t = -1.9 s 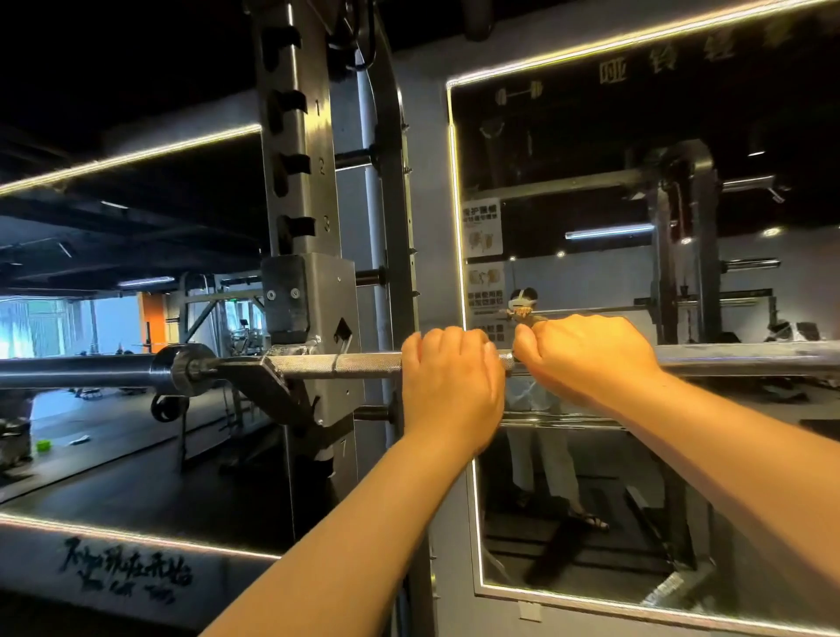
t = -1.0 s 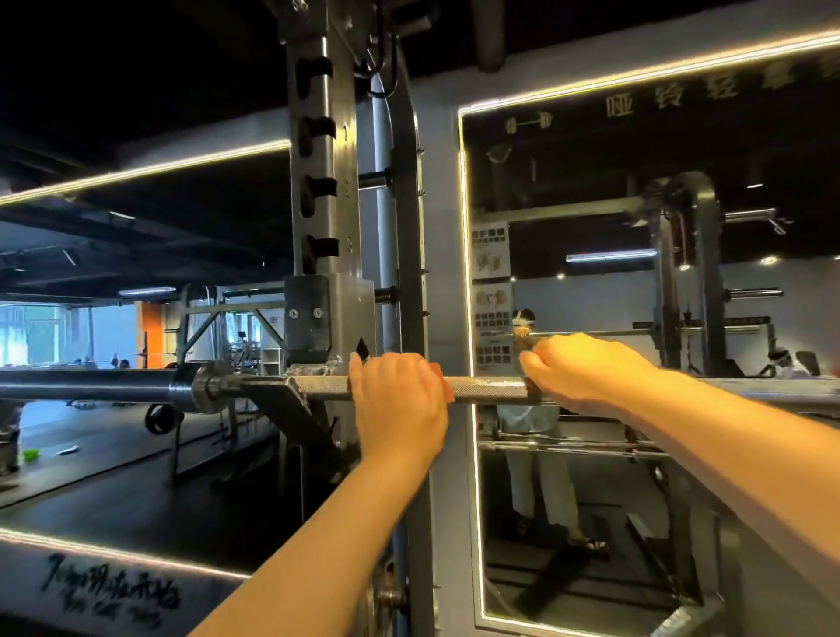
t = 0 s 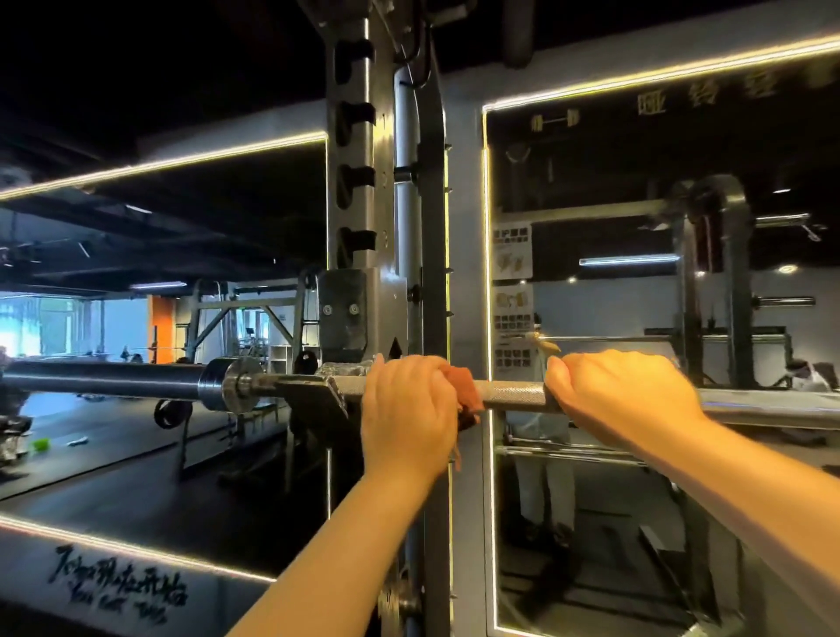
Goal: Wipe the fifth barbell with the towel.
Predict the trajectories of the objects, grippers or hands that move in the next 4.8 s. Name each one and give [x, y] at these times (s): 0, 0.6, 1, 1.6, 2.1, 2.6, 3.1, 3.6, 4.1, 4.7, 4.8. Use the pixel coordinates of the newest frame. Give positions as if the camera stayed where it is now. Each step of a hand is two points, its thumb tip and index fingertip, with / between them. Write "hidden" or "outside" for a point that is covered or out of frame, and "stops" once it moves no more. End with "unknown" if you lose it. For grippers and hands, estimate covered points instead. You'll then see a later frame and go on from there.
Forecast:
small reddish-orange towel: [461, 391] [444, 386] [493, 397] [490, 400] [438, 390] [351, 397] [372, 396] [386, 398] [377, 401] [388, 396] [409, 391]
left hand: [432, 370]/[446, 377] [432, 376]/[436, 388] [485, 385]/[484, 381] [498, 391]/[474, 384] [425, 382]/[432, 385] [307, 372]/[321, 397] [317, 357]/[328, 356] [329, 362]/[330, 385] [329, 366]/[331, 385] [331, 368]/[338, 386] [327, 363]/[342, 363]
right hand: [547, 377]/[571, 384] [557, 393]/[565, 378] [564, 404]/[560, 375] [572, 402]/[552, 374] [553, 409]/[543, 368] [370, 402]/[358, 367] [386, 399]/[371, 366] [398, 405]/[376, 366] [391, 401]/[374, 383] [407, 424]/[376, 381] [417, 398]/[396, 383]

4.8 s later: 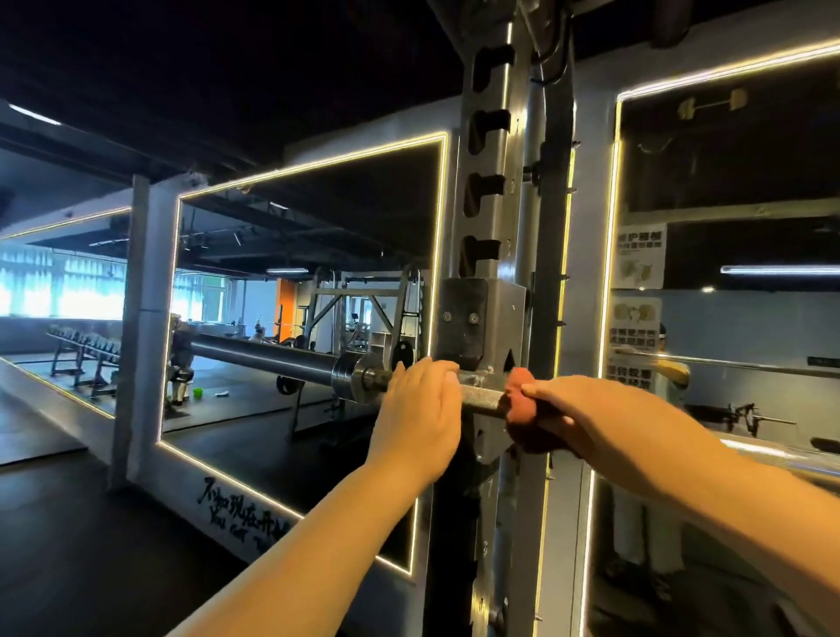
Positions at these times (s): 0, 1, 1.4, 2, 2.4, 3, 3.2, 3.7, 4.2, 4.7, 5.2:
small reddish-orange towel: [526, 410] [410, 354] [456, 373] [455, 371] [376, 344] [339, 357] [329, 360] [319, 355] [308, 347] [295, 368] [276, 363]
left hand: [448, 371]/[460, 372] [397, 349]/[400, 356] [456, 350]/[449, 375] [455, 349]/[450, 373] [372, 323]/[371, 337] [329, 338]/[335, 347] [314, 346]/[323, 350] [301, 343]/[314, 341] [314, 353]/[304, 344] [295, 361]/[302, 367] [267, 360]/[255, 356]
right hand: [535, 418]/[512, 399] [424, 381]/[431, 394] [472, 339]/[464, 317] [475, 340]/[463, 340] [469, 351]/[457, 345] [321, 349]/[328, 342] [332, 355]/[341, 355] [339, 359]/[347, 369] [340, 361]/[351, 370] [342, 360]/[345, 362] [310, 365]/[303, 334]

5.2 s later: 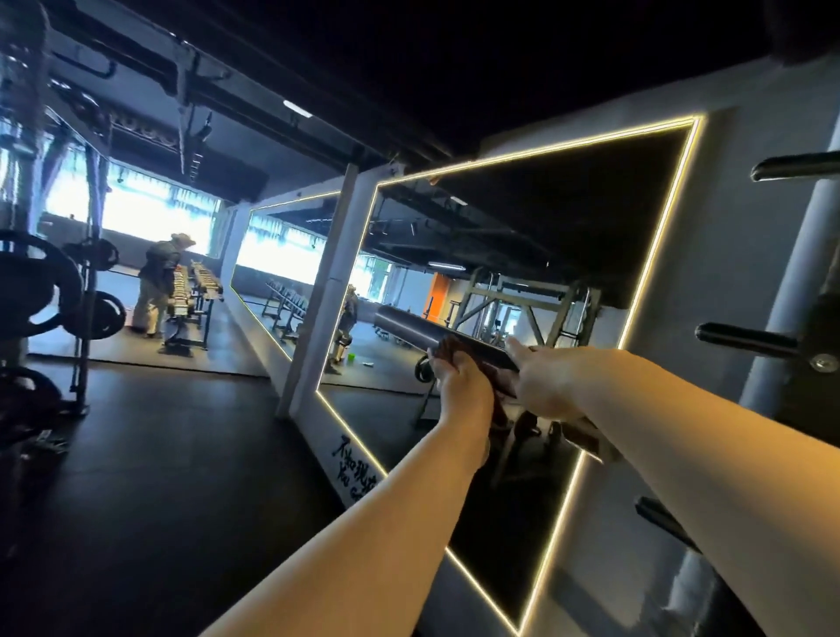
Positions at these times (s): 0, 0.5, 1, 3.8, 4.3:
small reddish-orange towel: [466, 360] [443, 345] [433, 340] [414, 328] [392, 288]
left hand: [459, 354]/[442, 345] [446, 346]/[417, 337] [439, 342]/[405, 331] [420, 344]/[406, 318] [423, 305]/[422, 311]
right hand: [519, 376]/[511, 332] [480, 357]/[486, 332] [476, 357]/[487, 334] [442, 340]/[454, 346] [440, 342]/[451, 340]

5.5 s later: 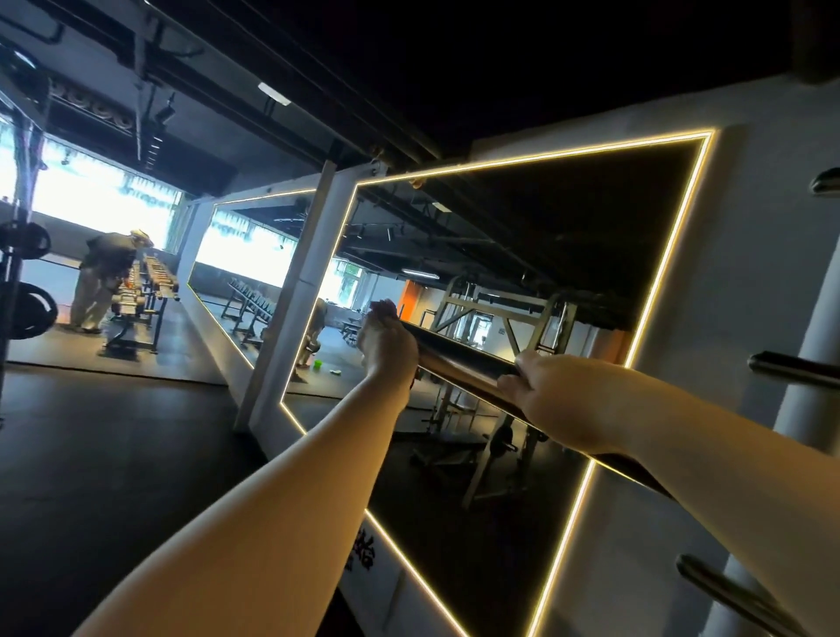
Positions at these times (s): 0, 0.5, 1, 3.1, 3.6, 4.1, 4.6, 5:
small reddish-orange towel: [383, 311] [465, 324] [572, 367] hidden hidden [518, 355] [631, 379] outside
left hand: [384, 323]/[400, 314] [456, 319]/[463, 340] [546, 367]/[558, 359] unknown
right hand: [496, 375]/[507, 364] [508, 392]/[514, 387] [567, 421]/[559, 405] [688, 389]/[664, 389] unknown

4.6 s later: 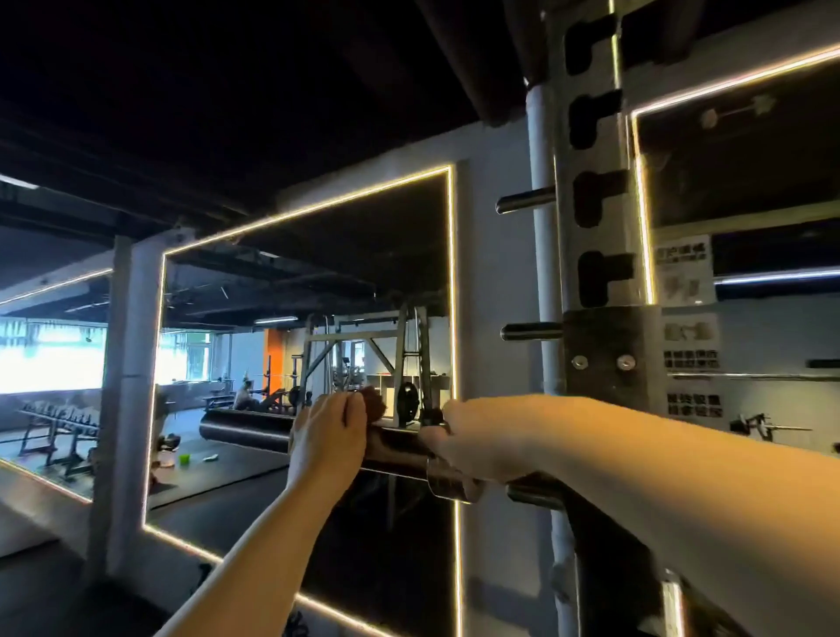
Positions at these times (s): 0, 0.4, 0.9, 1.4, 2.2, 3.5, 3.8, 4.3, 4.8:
small reddish-orange towel: [370, 405] [498, 387] [631, 450] [757, 461] [826, 493] outside outside outside outside
left hand: [354, 393]/[362, 412] [477, 370]/[492, 390] [628, 414]/[626, 459] [740, 442]/[725, 433] outside outside/[823, 500] outside/[802, 477] [837, 481]/[807, 478] [820, 481]/[787, 483]
right hand: [427, 437]/[431, 432] [607, 409]/[596, 446] [700, 433]/[699, 459] [820, 465]/[795, 426] outside outside outside outside outside

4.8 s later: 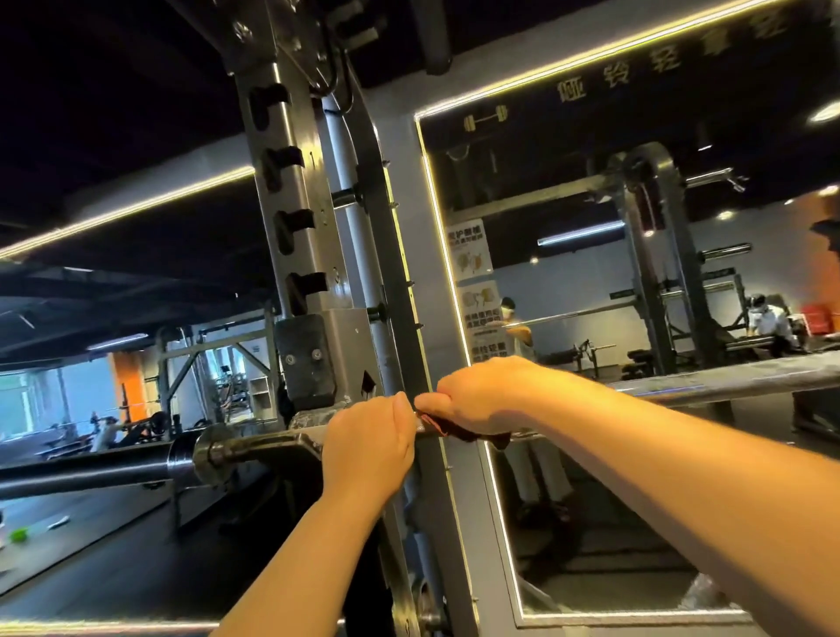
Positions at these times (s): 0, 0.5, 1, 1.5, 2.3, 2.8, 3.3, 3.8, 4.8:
small reddish-orange towel: [459, 431] [460, 408] [483, 421] [486, 423] [524, 410] [504, 418] [497, 414] [487, 407] [515, 424]
left hand: [406, 411]/[397, 416] [409, 416]/[397, 417] [405, 413]/[397, 417] [443, 400]/[434, 413] [436, 396]/[426, 405] [438, 395]/[426, 412] [462, 396]/[453, 410] [469, 395]/[454, 409] [461, 411]/[452, 399]
right hand: [417, 407]/[446, 405] [452, 396]/[475, 412] [492, 421]/[490, 382] [495, 438]/[498, 397] [505, 391]/[531, 407] [528, 426]/[551, 405] [515, 416]/[541, 407] [502, 396]/[518, 395] [499, 415]/[517, 406]

